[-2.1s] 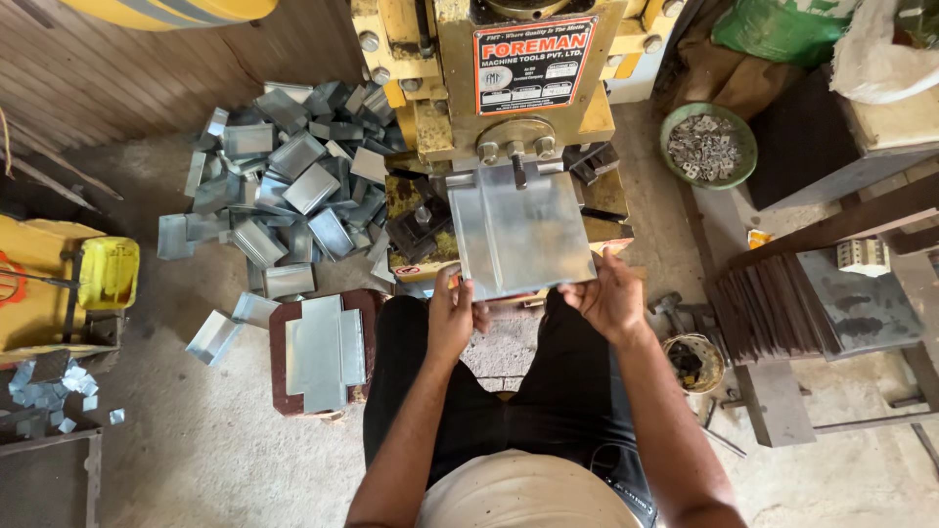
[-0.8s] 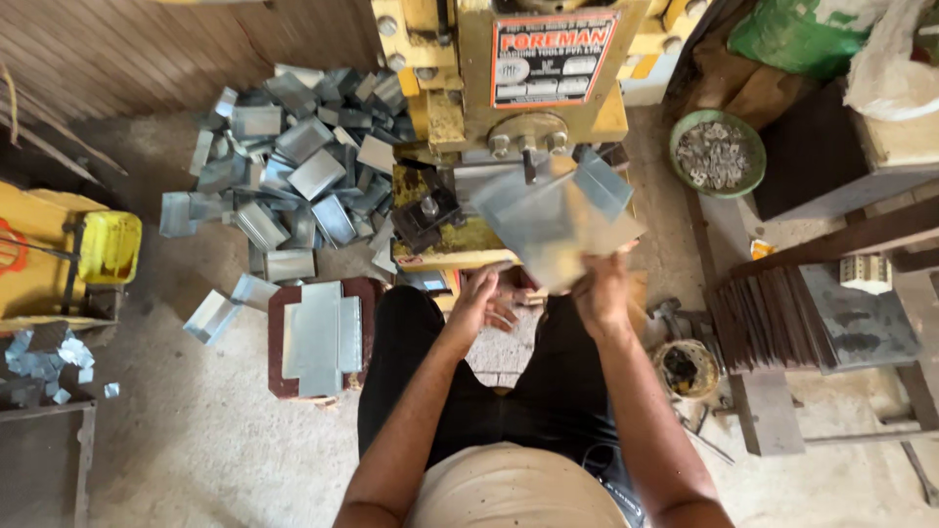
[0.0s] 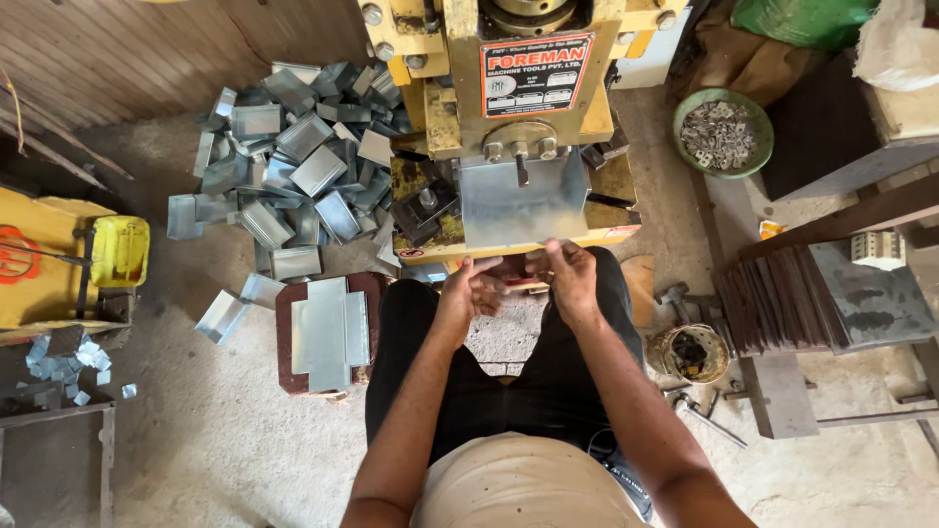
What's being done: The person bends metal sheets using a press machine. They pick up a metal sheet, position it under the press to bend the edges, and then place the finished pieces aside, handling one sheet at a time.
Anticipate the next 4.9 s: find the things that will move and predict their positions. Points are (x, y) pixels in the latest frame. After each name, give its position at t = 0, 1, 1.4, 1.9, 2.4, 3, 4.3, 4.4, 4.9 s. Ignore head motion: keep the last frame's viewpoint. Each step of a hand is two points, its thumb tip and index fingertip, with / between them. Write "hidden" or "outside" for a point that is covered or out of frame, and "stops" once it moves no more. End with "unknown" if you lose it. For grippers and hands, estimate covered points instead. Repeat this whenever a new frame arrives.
notched galvanized metal sheet: (524, 202) (554, 240) (532, 183) (530, 177) (535, 177) (436, 303) hidden hidden (327, 117)
left hand: (466, 254)/(500, 262) (419, 233)/(487, 230) (483, 225)/(481, 211) (481, 213)/(457, 196) (477, 227)/(472, 200) (405, 330)/(383, 317) (379, 370)/(322, 362) (381, 375)/(322, 369) (371, 391)/(353, 398)
right hand: (553, 241)/(543, 244) (638, 226)/(618, 200) (558, 218)/(587, 173) (559, 205)/(591, 174) (597, 211)/(595, 186) (488, 318)/(483, 280) (513, 324)/(506, 321) stops

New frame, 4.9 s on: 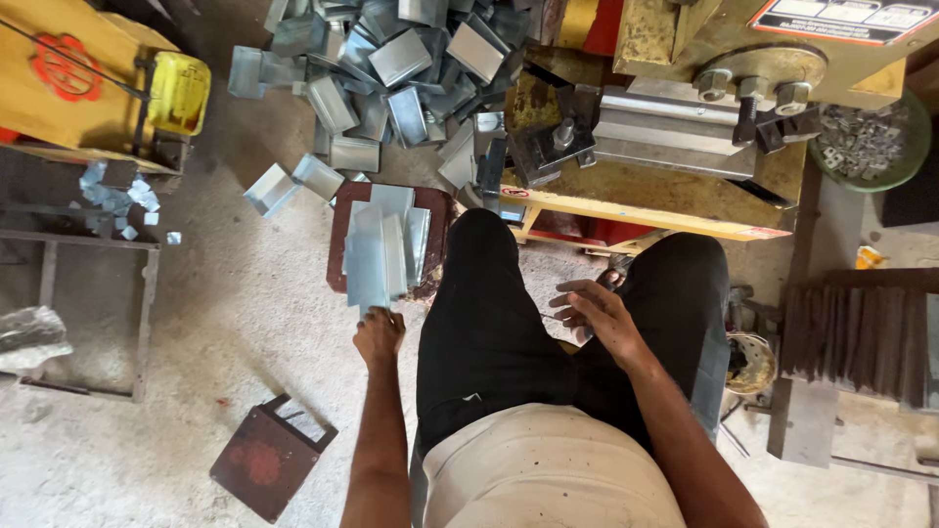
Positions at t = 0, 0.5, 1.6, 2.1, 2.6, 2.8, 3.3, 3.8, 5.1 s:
notched galvanized metal sheet: (376, 260) (358, 229) (622, 200) (629, 184) (668, 150) (639, 175) (620, 191) (638, 200) (635, 169)
left hand: (393, 311)/(374, 312) (304, 266)/(321, 282) (547, 233)/(556, 229) (553, 202)/(571, 206) (531, 178)/(569, 178) (540, 181)/(584, 203) (590, 229)/(582, 206) (584, 200)/(588, 188) (522, 187)/(564, 208)
right hand: (573, 296)/(560, 288) (582, 302)/(568, 292) (678, 264)/(672, 250) (679, 245)/(685, 229) (726, 237)/(726, 214) (728, 183)/(698, 189) (648, 340)/(623, 336) (732, 250)/(671, 247) (745, 186)/(679, 192)

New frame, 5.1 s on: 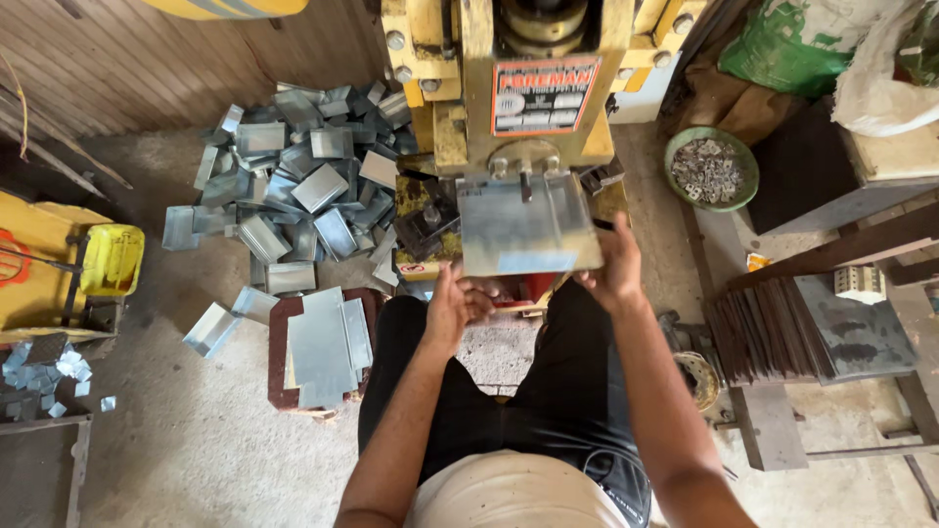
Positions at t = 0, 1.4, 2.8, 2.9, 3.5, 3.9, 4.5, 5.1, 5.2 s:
notched galvanized metal sheet: (528, 226) (526, 200) (519, 203) (518, 200) (530, 194) (553, 233) (458, 321) hidden hidden
left hand: (438, 265)/(482, 273) (511, 246)/(514, 253) (481, 238)/(475, 240) (482, 240)/(474, 241) (499, 232)/(467, 205) (500, 269)/(492, 251) (429, 344)/(418, 332) (379, 296)/(326, 290) (392, 324)/(328, 317)
right hand: (616, 216)/(572, 234) (572, 257)/(551, 262) (555, 231)/(575, 202) (556, 233)/(576, 209) (564, 223)/(590, 194) (628, 235)/(610, 230) (508, 342)/(504, 302) (518, 340)/(505, 335) (523, 336)/(510, 333)

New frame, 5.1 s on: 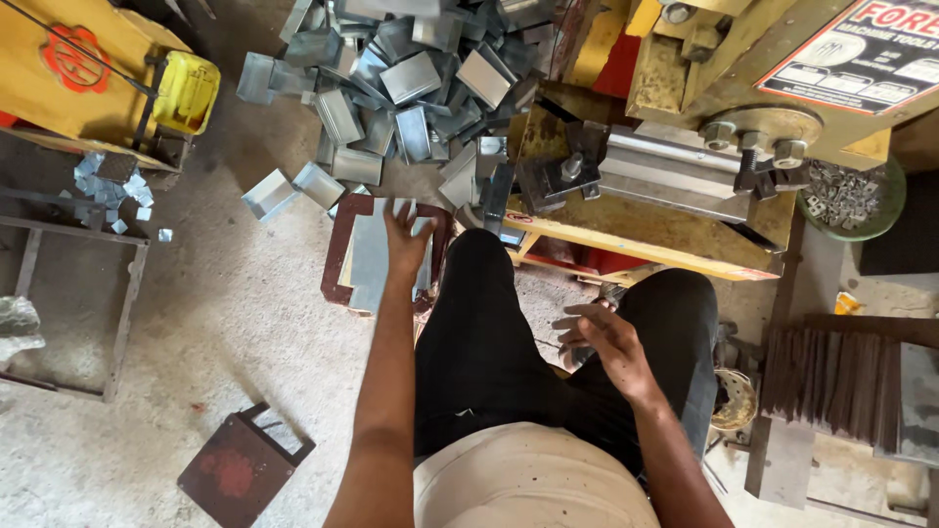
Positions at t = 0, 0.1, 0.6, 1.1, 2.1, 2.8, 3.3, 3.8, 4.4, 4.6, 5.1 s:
notched galvanized metal sheet: (381, 255) (381, 255) (392, 227) (386, 232) (461, 168) (649, 250) (664, 237) (658, 235) (680, 224) (690, 231) (683, 244)
left hand: (443, 219)/(388, 193) (440, 250)/(380, 220) (422, 288)/(363, 258) (408, 291)/(378, 280) (400, 256)/(398, 231) (559, 314)/(563, 289) (555, 249)/(566, 238) (543, 227)/(563, 245) (532, 225)/(572, 237) (574, 270)/(602, 254) (590, 221)/(588, 221)
right hand: (585, 322)/(569, 310) (591, 320)/(575, 310) (577, 301)/(565, 295) (566, 297)/(555, 293) (590, 297)/(571, 286) (657, 306)/(648, 285) (664, 289)/(662, 275) (665, 284)/(673, 274) (711, 238)/(700, 225) (648, 323)/(628, 307) (724, 281)/(664, 284)

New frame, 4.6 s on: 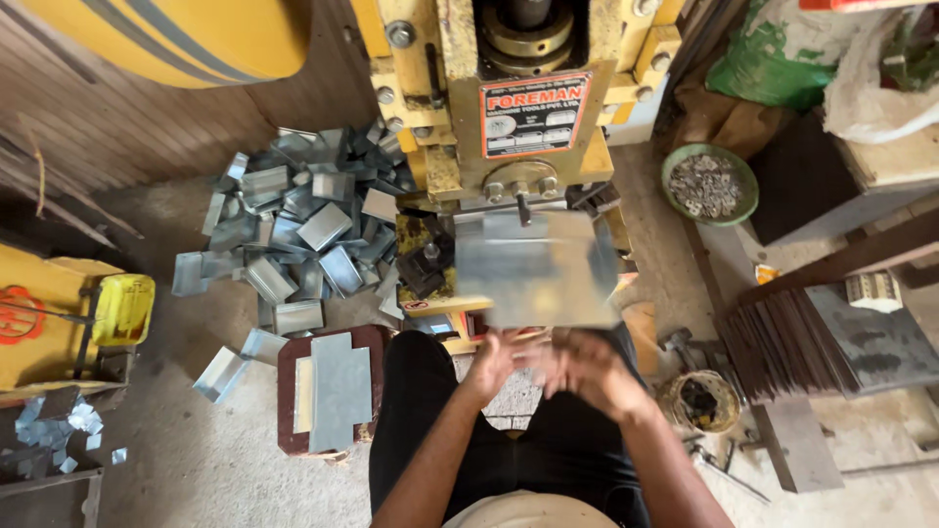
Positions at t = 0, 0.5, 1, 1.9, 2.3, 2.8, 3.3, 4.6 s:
notched galvanized metal sheet: (536, 270) (548, 277) (521, 268) (531, 244) (530, 240) (506, 253) (517, 252) (534, 253)
left hand: (494, 334)/(520, 310) (496, 287)/(498, 287) (469, 306)/(477, 301) (468, 300)/(509, 301) (488, 302)/(510, 286) (476, 313)/(473, 298) (474, 304)/(486, 313) (537, 288)/(538, 311)
right hand: (572, 354)/(552, 347) (629, 291)/(586, 313) (621, 273)/(568, 283) (606, 241)/(591, 245) (601, 240)/(591, 246) (554, 317)/(533, 313) (538, 302)/(533, 301) (605, 287)/(564, 298)

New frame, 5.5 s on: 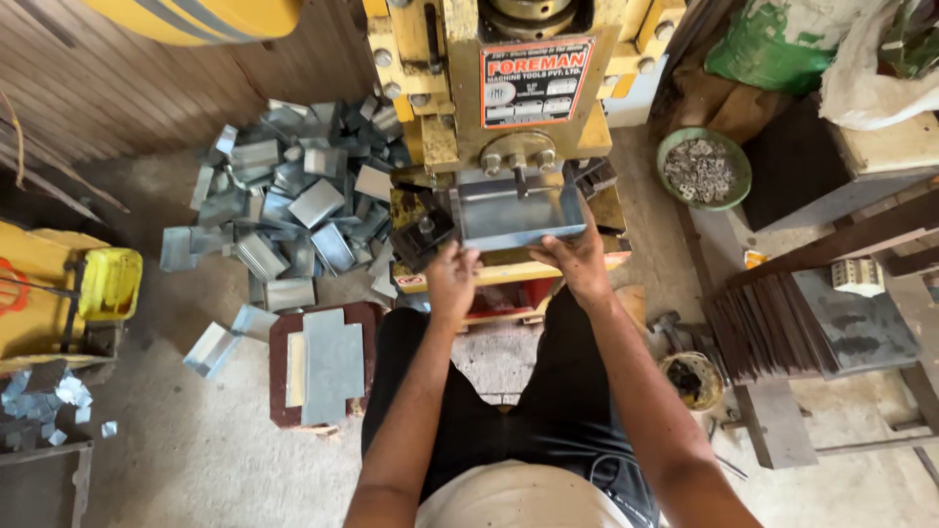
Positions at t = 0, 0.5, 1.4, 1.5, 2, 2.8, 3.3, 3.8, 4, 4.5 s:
notched galvanized metal sheet: (518, 210) (517, 206) (520, 212) (524, 255) (428, 344) hidden hidden hidden hidden hidden
notched galvanized metal sheet: (332, 365) (332, 365) (332, 365) (332, 365) (332, 365) (332, 365) (325, 368) (303, 339) (280, 314) (322, 314)
left hand: (476, 248)/(464, 235) (470, 249)/(460, 237) (447, 260)/(465, 242) (445, 279)/(469, 273) (386, 382)/(396, 388) (354, 358)/(294, 375) (336, 392)/(338, 403) (315, 352)/(322, 359) (305, 341)/(312, 338) (344, 347)/(342, 335)
right hand: (547, 241)/(570, 196) (546, 236)/(565, 196) (573, 236)/(574, 210) (589, 249)/(590, 230) (484, 364)/(481, 323) (533, 361)/(522, 355) (522, 359)/(512, 351) (523, 355)/(514, 346) (511, 357)/(500, 345) (505, 341)/(492, 338)

